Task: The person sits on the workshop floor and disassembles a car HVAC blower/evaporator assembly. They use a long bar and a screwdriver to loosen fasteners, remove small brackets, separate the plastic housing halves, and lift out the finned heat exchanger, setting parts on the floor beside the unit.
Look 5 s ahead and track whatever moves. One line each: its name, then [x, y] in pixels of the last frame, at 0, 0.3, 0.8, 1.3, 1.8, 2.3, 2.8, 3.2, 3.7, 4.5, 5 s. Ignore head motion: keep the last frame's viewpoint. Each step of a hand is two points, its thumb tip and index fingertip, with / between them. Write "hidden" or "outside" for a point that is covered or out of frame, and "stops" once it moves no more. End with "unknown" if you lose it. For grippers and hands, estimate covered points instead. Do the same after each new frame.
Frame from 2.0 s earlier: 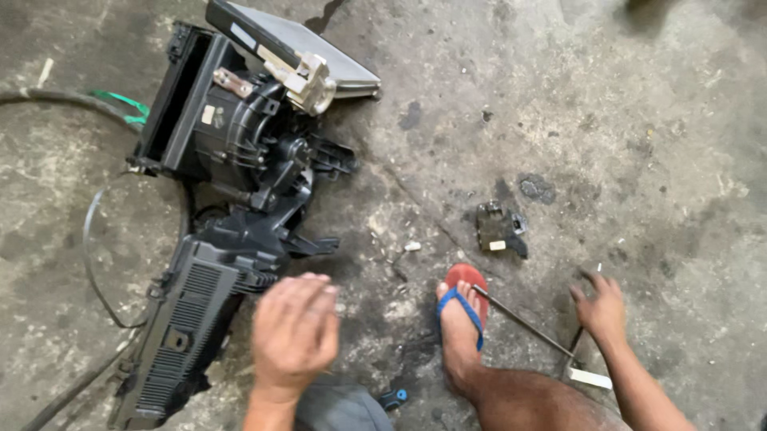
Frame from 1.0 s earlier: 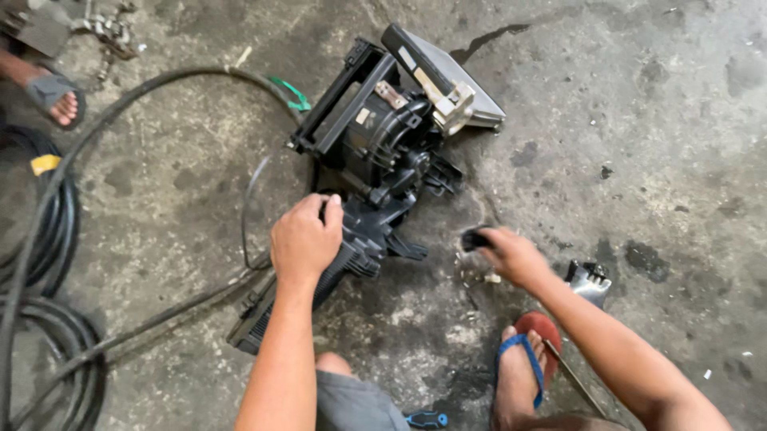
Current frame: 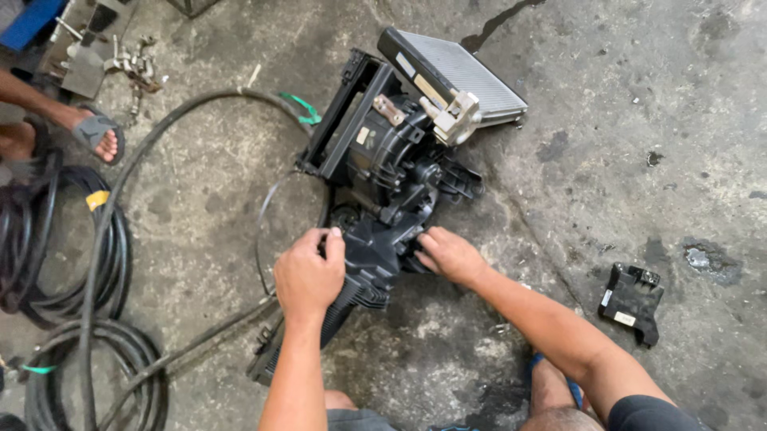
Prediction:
blue-handled screwdriver: [439, 427] [439, 427] [439, 427] [439, 427] [439, 427] [439, 427] [453, 425] [546, 363] [582, 390] [579, 348] [551, 341]
left hand: [335, 230]/[330, 234] [336, 230]/[330, 235] [335, 230]/[330, 234] [335, 230]/[330, 234] [334, 230]/[329, 234] [333, 230]/[327, 234] [384, 299]/[385, 296] [487, 277]/[482, 258] [480, 266]/[483, 255] [484, 243]/[493, 243] [476, 243]/[484, 231]
right hand: [418, 256]/[420, 239] [435, 234]/[436, 238] [417, 234]/[413, 244] [408, 239]/[408, 244] [411, 259]/[418, 233] [440, 369]/[440, 354] outside/[464, 413] [587, 390]/[568, 368] outside/[593, 393] [620, 404]/[591, 355] [589, 388]/[566, 336]

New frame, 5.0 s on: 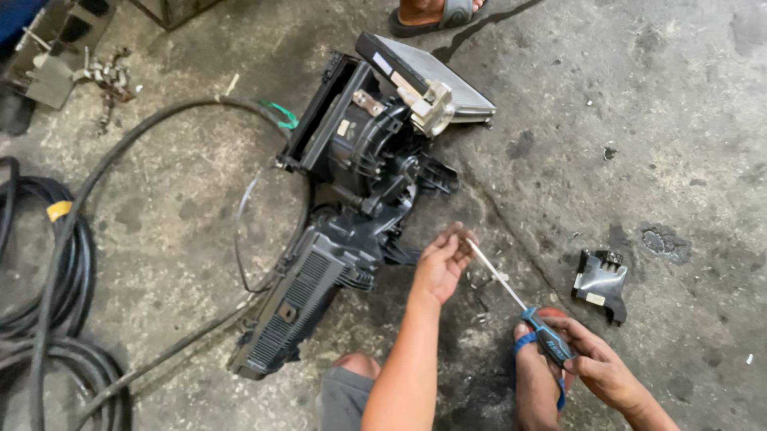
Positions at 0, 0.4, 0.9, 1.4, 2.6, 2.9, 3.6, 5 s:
blue-handled screwdriver: [530, 315] [507, 303] [503, 292] [481, 277] [470, 251] [466, 258] stops
left hand: [455, 231]/[461, 220] [434, 232]/[441, 233] [424, 230]/[432, 240] [428, 223]/[439, 229] [447, 227]/[457, 232] [443, 233]/[449, 234] [436, 234]/[443, 232] [434, 247]/[439, 245]
right hand: [568, 365]/[544, 319] [546, 350]/[523, 310] [533, 320]/[523, 296] [501, 296]/[498, 278] [500, 265]/[505, 246] [504, 263]/[505, 269] [502, 269]/[505, 275] [493, 260]/[490, 268]

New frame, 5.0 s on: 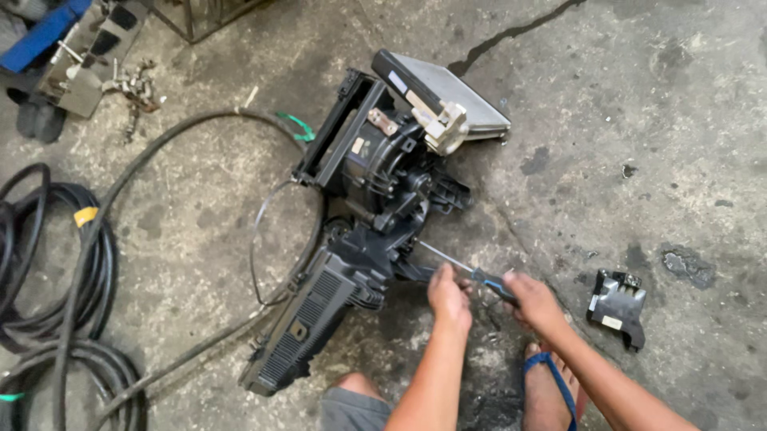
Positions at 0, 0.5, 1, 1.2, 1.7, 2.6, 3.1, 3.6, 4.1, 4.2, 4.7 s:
blue-handled screwdriver: [477, 275] [477, 276] [480, 276] [480, 274] [505, 303] [471, 303] [468, 300] [467, 301] [464, 298] [462, 302] [461, 305]
left hand: [447, 262]/[451, 260] [445, 274]/[451, 280] [428, 270]/[431, 264] [425, 267]/[428, 261] [423, 253]/[431, 264] [409, 265]/[420, 267] [415, 268]/[424, 267] [433, 275]/[438, 274] [427, 273]/[430, 273] [426, 274]/[428, 273] [422, 273]/[423, 272]
right hand: [506, 278]/[503, 285] [492, 287]/[500, 278] [495, 276]/[499, 281] [492, 278]/[497, 272] [520, 317]/[520, 300] [482, 312]/[486, 303] [477, 314]/[483, 298] [497, 328]/[503, 302] [500, 312]/[504, 314] [497, 312]/[501, 327] [496, 314]/[496, 320]

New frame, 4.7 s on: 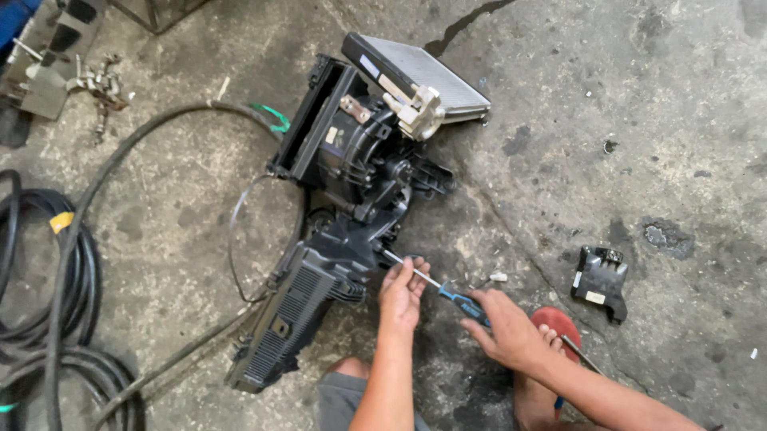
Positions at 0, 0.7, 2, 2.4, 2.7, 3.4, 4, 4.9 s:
left hand: [407, 260]/[409, 259] [409, 265]/[412, 259] [306, 233]/[300, 255] [311, 234]/[305, 260] [311, 236]/[306, 262] [313, 235]/[309, 260] [314, 233]/[311, 257] [305, 228]/[298, 253]
right hand: [480, 298]/[482, 303] [469, 304]/[471, 300] [463, 295]/[464, 292] [466, 298]/[465, 283] [464, 293]/[463, 278] [459, 290]/[464, 277] [448, 276]/[434, 277] [472, 315]/[459, 288]

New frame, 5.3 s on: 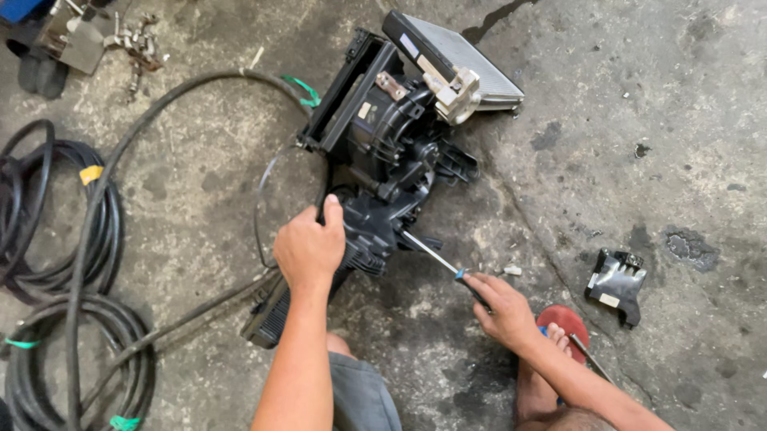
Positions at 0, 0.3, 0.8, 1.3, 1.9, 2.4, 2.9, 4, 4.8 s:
black plastic HVAC blower housing: [375, 202] [375, 202] [374, 202] [374, 200] [375, 200] [368, 184] [373, 203] [364, 219] [364, 219]
blue-handled screwdriver: [461, 275] [463, 270] [467, 260] [469, 262] [464, 268] [439, 254] [461, 272] [464, 288] [465, 286]
left hand: [332, 198]/[322, 222] [333, 198]/[322, 223] [334, 199]/[324, 227] [333, 200]/[324, 226] [333, 199]/[324, 223] [330, 198]/[320, 222] [336, 211]/[327, 236] [359, 231]/[347, 212] [357, 232]/[345, 211]
right hand: [477, 303]/[467, 275] [481, 298]/[470, 269] [491, 291]/[470, 267] [484, 279]/[483, 259] [476, 288]/[473, 273] [445, 271]/[448, 260] [468, 295]/[468, 271] [474, 311]/[473, 292] [475, 308]/[473, 290]

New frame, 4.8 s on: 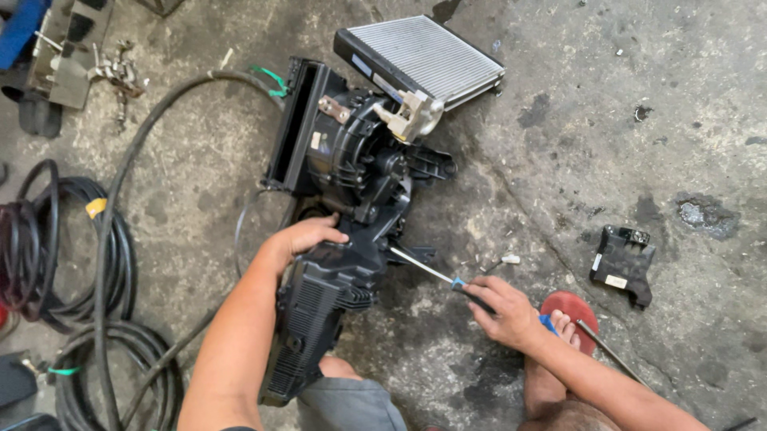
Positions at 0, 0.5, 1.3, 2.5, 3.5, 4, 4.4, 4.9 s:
black plastic HVAC blower housing: [354, 223] [354, 226] [352, 230] [346, 227] [357, 226] [362, 219] [382, 225] [386, 230]
silver finned heat exchanger: [422, 62] [422, 62] [422, 62] [422, 62] [422, 62] [422, 62] [425, 76] [549, 34]
blue-handled screwdriver: [458, 284] [458, 274] [455, 284] [446, 282] [455, 272] [693, 213] [678, 244] [678, 244]
left hand: [346, 238]/[335, 216] [345, 241]/[338, 216] [344, 242]/[340, 213] [340, 239]/[338, 212] [343, 239]/[344, 214] [352, 235]/[353, 218] [380, 239]/[363, 212] [390, 251]/[364, 218]
right hand: [470, 305]/[466, 287] [481, 301]/[466, 279] [471, 286]/[470, 283] [458, 294]/[458, 274] [463, 288]/[462, 268] [660, 219]/[700, 192] [439, 146]/[436, 111] [530, 287]/[535, 278]

